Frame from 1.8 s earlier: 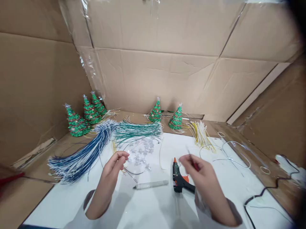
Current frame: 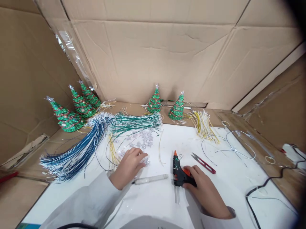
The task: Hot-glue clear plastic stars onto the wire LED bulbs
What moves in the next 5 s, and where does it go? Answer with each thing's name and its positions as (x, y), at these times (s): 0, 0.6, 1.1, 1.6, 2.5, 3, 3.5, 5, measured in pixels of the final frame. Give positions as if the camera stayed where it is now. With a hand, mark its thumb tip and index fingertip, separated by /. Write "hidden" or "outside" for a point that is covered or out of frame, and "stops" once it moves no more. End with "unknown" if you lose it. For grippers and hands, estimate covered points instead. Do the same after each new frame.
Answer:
black and orange hot glue gun: (181, 174) (216, 173) (218, 174) (216, 176) (218, 178) (221, 180) (221, 179) hidden
clear plastic star: (146, 161) (162, 163) (166, 168) (168, 173) (168, 174) (168, 173) (167, 174) (166, 167)
left hand: (146, 165)/(149, 159) (160, 167)/(164, 171) (164, 166)/(158, 182) (165, 171)/(163, 185) (163, 171)/(161, 186) (160, 171)/(163, 185) (159, 172)/(163, 185) (162, 163)/(155, 182)
right hand: (188, 182)/(183, 169) (229, 188)/(195, 179) (241, 180)/(214, 201) (237, 181)/(216, 206) (236, 182)/(229, 211) (242, 192)/(225, 212) (243, 192)/(230, 216) unknown

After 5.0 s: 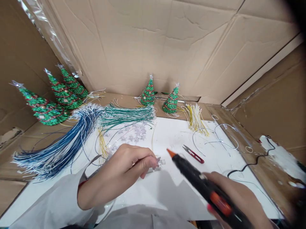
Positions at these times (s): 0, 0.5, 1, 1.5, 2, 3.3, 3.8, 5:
clear plastic star: (159, 162) (130, 138) (125, 141) (116, 135) (132, 147) (142, 148) stops
LED bulb with blue and white wires: hidden (116, 167) (116, 167) (123, 171) hidden (180, 143) (174, 142) (162, 140)
left hand: (155, 159)/(148, 178) (126, 137)/(119, 156) (122, 140)/(114, 160) (110, 135)/(111, 151) (127, 141)/(129, 160) (140, 144)/(136, 168) (139, 148)/(136, 172) (138, 147)/(137, 168)

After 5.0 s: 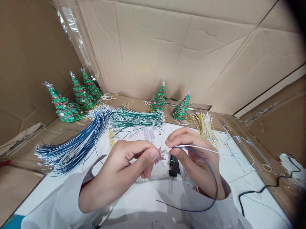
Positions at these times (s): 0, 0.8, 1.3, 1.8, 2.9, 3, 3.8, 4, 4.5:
clear plastic star: (160, 156) (163, 159) (164, 163) (165, 164) hidden hidden hidden hidden hidden
LED bulb with blue and white wires: hidden hidden hidden hidden (259, 144) (242, 134) hidden hidden hidden
LED bulb with blue and white wires: hidden hidden hidden hidden hidden hidden hidden (92, 117) (79, 117)
left hand: (157, 152)/(154, 174) (160, 159)/(158, 176) (160, 163)/(163, 179) (161, 163)/(163, 180) (130, 123)/(132, 114) (122, 115)/(122, 110) (96, 120)/(94, 120) (91, 117)/(91, 119) (70, 101)/(68, 100)
right hand: (170, 151)/(168, 149) (174, 154)/(169, 158) (175, 157)/(173, 163) (173, 157)/(172, 165) (226, 132)/(220, 127) (218, 139)/(215, 138) (179, 151)/(177, 141) (182, 149)/(180, 139) (178, 146)/(176, 138)

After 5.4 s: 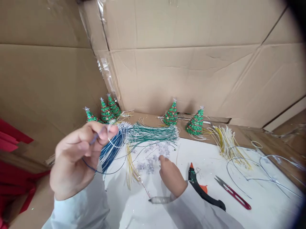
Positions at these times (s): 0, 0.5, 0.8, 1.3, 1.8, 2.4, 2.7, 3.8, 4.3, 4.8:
black and orange hot glue gun: (198, 186) (198, 186) (198, 186) (198, 186) (226, 169) (251, 198) (252, 202) (258, 210) (270, 225) (217, 190)
clear plastic star: (160, 159) (179, 156) (179, 163) (177, 163) (176, 159) (185, 176) (185, 181) (186, 190) (186, 185) (186, 180)
LED bulb with blue and white wires: (103, 156) (156, 176) (160, 171) (160, 166) hidden hidden hidden hidden hidden hidden
left hand: (97, 140)/(89, 157) (170, 153)/(174, 154) (177, 164)/(186, 156) (178, 168)/(173, 172) (179, 167)/(174, 169) (177, 175)/(176, 187) (171, 176)/(175, 189) (168, 182)/(177, 197) (172, 180)/(177, 194) (181, 182)/(176, 191)
right hand: (167, 169)/(159, 163) (181, 159)/(175, 150) (182, 160)/(170, 154) (207, 198)/(203, 178) (226, 179)/(215, 169) (251, 217)/(238, 217) (249, 218)/(249, 228) (249, 224)/outside outside (223, 202)/(217, 196)

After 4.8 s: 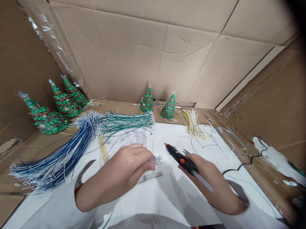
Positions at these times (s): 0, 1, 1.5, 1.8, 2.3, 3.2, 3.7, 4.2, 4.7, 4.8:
black and orange hot glue gun: (183, 162) (172, 159) stops
clear plastic star: (157, 160) (125, 183) (149, 153) (151, 155) (152, 157) (153, 158) (154, 160) (153, 160) (153, 163) (153, 163)
LED bulb with blue and white wires: hidden (145, 150) (169, 146) (165, 147) (165, 155) (164, 163) (161, 162) (160, 163) stops
left hand: (153, 163)/(148, 172) (124, 181)/(129, 193) (150, 157)/(150, 168) (150, 158)/(147, 172) (151, 159)/(148, 173) (152, 162)/(148, 175) (154, 162)/(147, 175) (152, 163)/(146, 176) (152, 168)/(145, 179) (153, 169)/(146, 179)
right hand: (186, 170)/(182, 166) (143, 150)/(133, 150) (173, 148)/(168, 145) (168, 147)/(159, 144) (168, 148)/(166, 149) (165, 149)/(167, 154) (166, 149)/(166, 159) (166, 149)/(166, 161) (165, 152)/(165, 163) (164, 152)/(164, 163)

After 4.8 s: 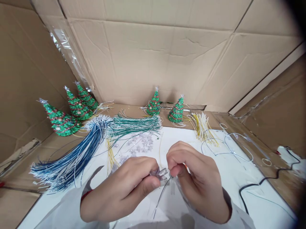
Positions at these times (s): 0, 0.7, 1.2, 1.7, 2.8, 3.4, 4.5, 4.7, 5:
clear plastic star: (160, 174) (162, 176) (154, 171) (153, 172) (153, 174) (153, 174) hidden hidden hidden
LED bulb with blue and white wires: (169, 178) (169, 179) (169, 165) (168, 165) (166, 168) (166, 167) hidden hidden hidden
left hand: (160, 181)/(152, 191) (161, 183)/(154, 190) (155, 176)/(151, 178) (153, 177)/(149, 180) (154, 181)/(150, 183) (152, 180)/(147, 184) (90, 126)/(86, 134) unknown
right hand: (172, 163)/(172, 176) (173, 165)/(171, 179) (172, 176)/(169, 169) (171, 174)/(168, 176) (169, 175)/(170, 180) (169, 177)/(168, 175) unknown

